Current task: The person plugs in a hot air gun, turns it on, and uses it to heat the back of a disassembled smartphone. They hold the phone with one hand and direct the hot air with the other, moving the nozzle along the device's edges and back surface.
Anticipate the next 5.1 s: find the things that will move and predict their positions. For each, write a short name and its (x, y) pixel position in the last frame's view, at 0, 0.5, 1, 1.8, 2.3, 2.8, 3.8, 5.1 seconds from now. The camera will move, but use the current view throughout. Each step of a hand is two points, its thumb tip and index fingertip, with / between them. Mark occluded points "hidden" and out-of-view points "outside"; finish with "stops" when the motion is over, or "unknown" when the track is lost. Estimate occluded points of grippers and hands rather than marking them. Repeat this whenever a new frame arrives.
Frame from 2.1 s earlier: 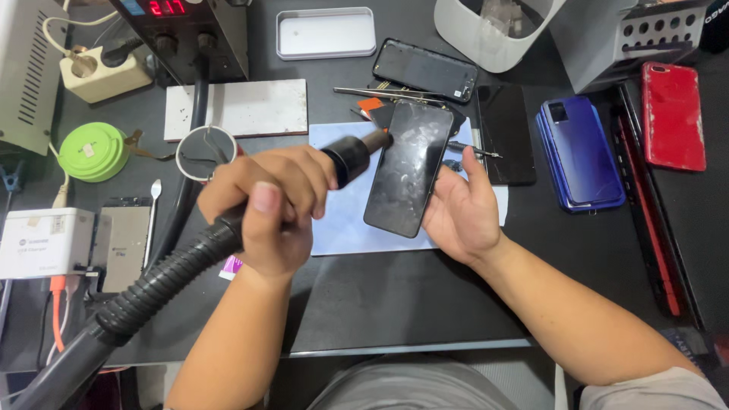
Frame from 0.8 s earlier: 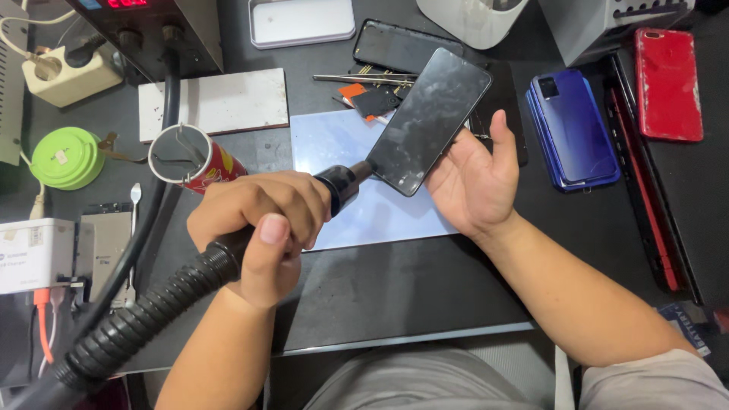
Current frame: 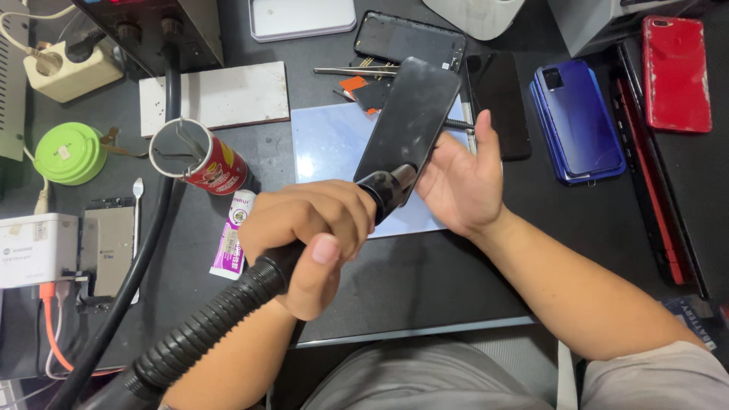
black hot air gun with hose: (333, 228) (308, 198) (293, 192) (257, 208) (234, 221) (266, 219) (267, 223) (354, 281)
black smartphone with smudged screen: (410, 128) (391, 155) (388, 169) (412, 152) (416, 150) (428, 149) (418, 159) (456, 134)
left hand: (335, 235)/(317, 255) (274, 207)/(287, 228) (249, 208)/(275, 226) (186, 256)/(230, 257) (149, 279)/(203, 270) (230, 246)/(249, 251) (208, 285)/(246, 275) (335, 349)/(324, 333)
right hand: (492, 111)/(392, 117) (479, 123)/(376, 139) (468, 138)/(367, 157) (449, 128)/(389, 121) (455, 129)/(397, 122) (470, 127)/(409, 118) (461, 132)/(400, 132) (546, 107)/(426, 97)

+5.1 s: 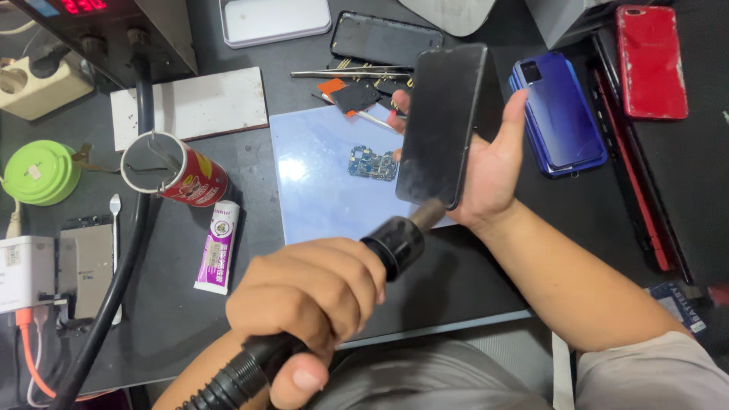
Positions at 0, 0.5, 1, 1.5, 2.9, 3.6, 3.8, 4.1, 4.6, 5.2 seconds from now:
black hot air gun with hose: (336, 290) (302, 244) (223, 220) (262, 197) (320, 240) (280, 204) (231, 197) (168, 204) (170, 211) (274, 191)
black smartphone with smudged screen: (442, 125) (440, 122) (391, 150) (379, 162) (416, 111) (372, 164) (369, 186) (343, 200) (340, 201) (337, 206)
left hand: (315, 368)/(308, 345) (274, 288)/(279, 287) (158, 252)/(199, 251) (237, 208)/(251, 223) (312, 247)/(305, 266) (234, 217)/(260, 229) (155, 216)/(200, 227) (60, 233)/(132, 239) (80, 211)/(154, 239) (313, 184)/(232, 145)
right hand: (533, 94)/(409, 88) (506, 90)/(418, 101) (462, 110)/(383, 123) (442, 123)/(369, 132) (533, 101)/(413, 91) (452, 128)/(368, 138) (375, 175)/(361, 145) (340, 237)/(337, 164) (345, 229)/(331, 158) (252, 228)/(227, 211)

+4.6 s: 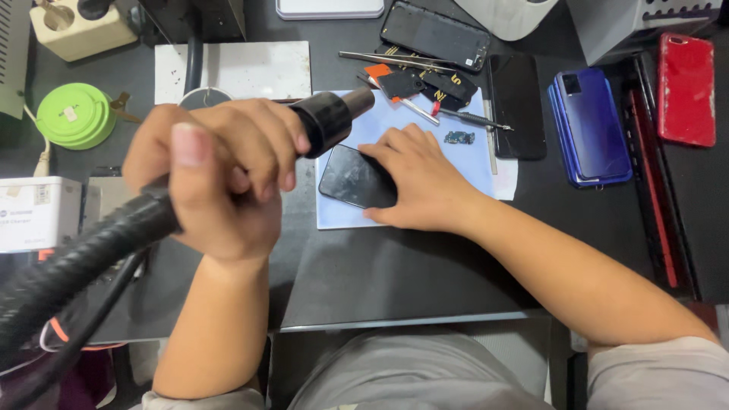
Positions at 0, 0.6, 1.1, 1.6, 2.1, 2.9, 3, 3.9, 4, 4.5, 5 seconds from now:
black hot air gun with hose: (256, 151) (350, 148) (344, 126) (358, 118) (354, 119) (376, 149) (334, 145) (461, 151) (454, 147) (475, 134) (477, 125)
black smartphone with smudged screen: (374, 184) (370, 189) (368, 194) (365, 196) (364, 204) (306, 197) (306, 197) (377, 192) (388, 192) (411, 191) (405, 192)
left hand: (188, 132)/(230, 180) (379, 151)/(313, 101) (337, 218)/(302, 130) (357, 232)/(309, 140) (338, 243)/(292, 141) (280, 190)/(270, 136) (258, 168)/(250, 148) (351, 220)/(341, 149) (363, 220)/(355, 151) (392, 152)/(392, 122) (371, 229)/(360, 165)
right hand: (372, 214)/(367, 144) (317, 186)/(332, 149) (316, 147)/(304, 123) (294, 108)/(322, 105) (292, 94)/(323, 130) (312, 139)/(332, 158) (273, 141)/(295, 158) (437, 105)/(453, 129) (433, 105)/(450, 124) (450, 85)/(466, 116) (436, 84)/(454, 110)

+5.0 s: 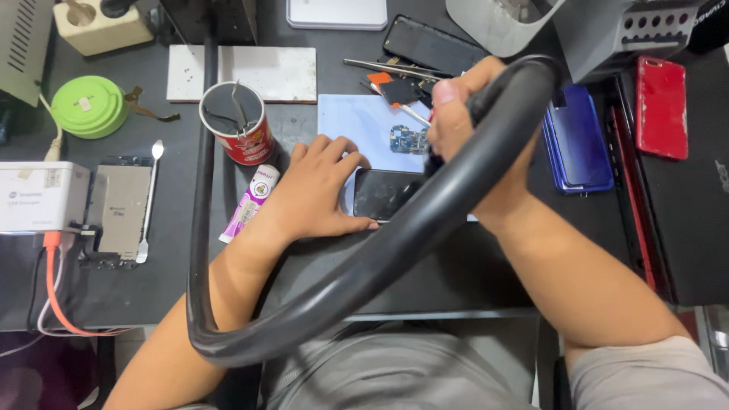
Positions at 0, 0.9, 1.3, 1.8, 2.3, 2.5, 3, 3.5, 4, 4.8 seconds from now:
black hot air gun with hose: (473, 125) (386, 134) (440, 94) (411, 151) (472, 115) (474, 149) (340, 142) (461, 159) (289, 185) (386, 186)
black smartphone with smudged screen: (401, 196) (372, 202) stops
left hand: (368, 228)/(361, 168) (311, 140)/(311, 138) (304, 140)/(303, 140) (307, 135)/(302, 140) (303, 137)/(299, 143) (303, 139)/(299, 143) (309, 148)/(298, 135) (310, 144)/(306, 146) (301, 142)/(301, 140) (288, 135)/(288, 146)
right hand: (440, 88)/(454, 112) (336, 128)/(350, 154) (394, 73)/(408, 96) (365, 141)/(378, 159) (425, 87)/(438, 114) (427, 128)/(439, 147) (301, 137)/(312, 134) (414, 139)/(434, 162) (240, 186)/(254, 169) (340, 182)/(355, 186)

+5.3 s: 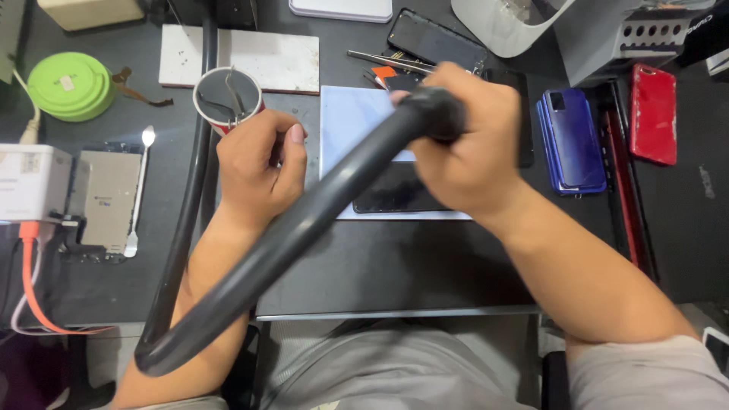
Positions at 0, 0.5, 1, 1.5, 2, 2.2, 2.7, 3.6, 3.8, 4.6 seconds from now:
black hot air gun with hose: (450, 123) (380, 183) (455, 136) (363, 203) (318, 199) (301, 169) (268, 175) (327, 175) (394, 182) (376, 201)
left hand: (297, 127)/(296, 137) (300, 130)/(297, 137) (295, 130)/(295, 138) (311, 147)/(307, 142) (326, 204)/(313, 148) (295, 186)/(285, 169) (277, 134)/(268, 175) (324, 138)/(324, 178) (415, 150)/(396, 187) (376, 177)/(357, 215)
right hand: (402, 115)/(415, 115) (329, 174)/(356, 184) (398, 126)/(423, 140) (307, 193)/(341, 199) (304, 257)/(313, 161) (394, 207)/(426, 140) (428, 220)/(429, 158) (442, 193)/(461, 134) (472, 148)/(499, 117) (496, 132)/(515, 122)

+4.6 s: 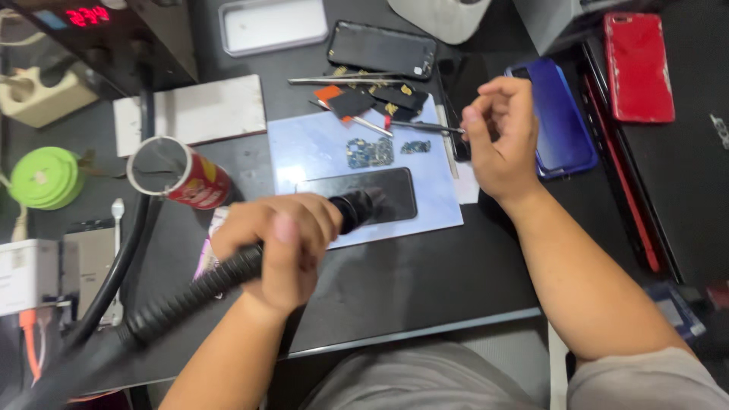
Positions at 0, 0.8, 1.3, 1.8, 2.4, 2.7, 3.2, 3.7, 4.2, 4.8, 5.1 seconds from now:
black hot air gun with hose: (298, 233) (337, 226) (248, 214) (328, 245) (243, 215) (234, 215) (336, 245) (218, 239) (330, 170) (260, 271) (199, 243)
left hand: (285, 212)/(286, 250) (335, 202)/(329, 240) (201, 198)/(228, 242) (316, 226)/(310, 263) (195, 200)/(213, 236) (195, 193)/(215, 224) (337, 233)/(334, 267) (178, 210)/(186, 252) (324, 126)/(328, 175) (239, 246)/(243, 286) (161, 216)/(176, 258)
right hand: (466, 111)/(485, 95) (458, 131)/(465, 117) (452, 138)/(457, 123) (454, 135)/(458, 122) (455, 146)/(465, 115) (449, 183)/(468, 107) (452, 129)/(471, 94) (459, 125)/(480, 98) stops

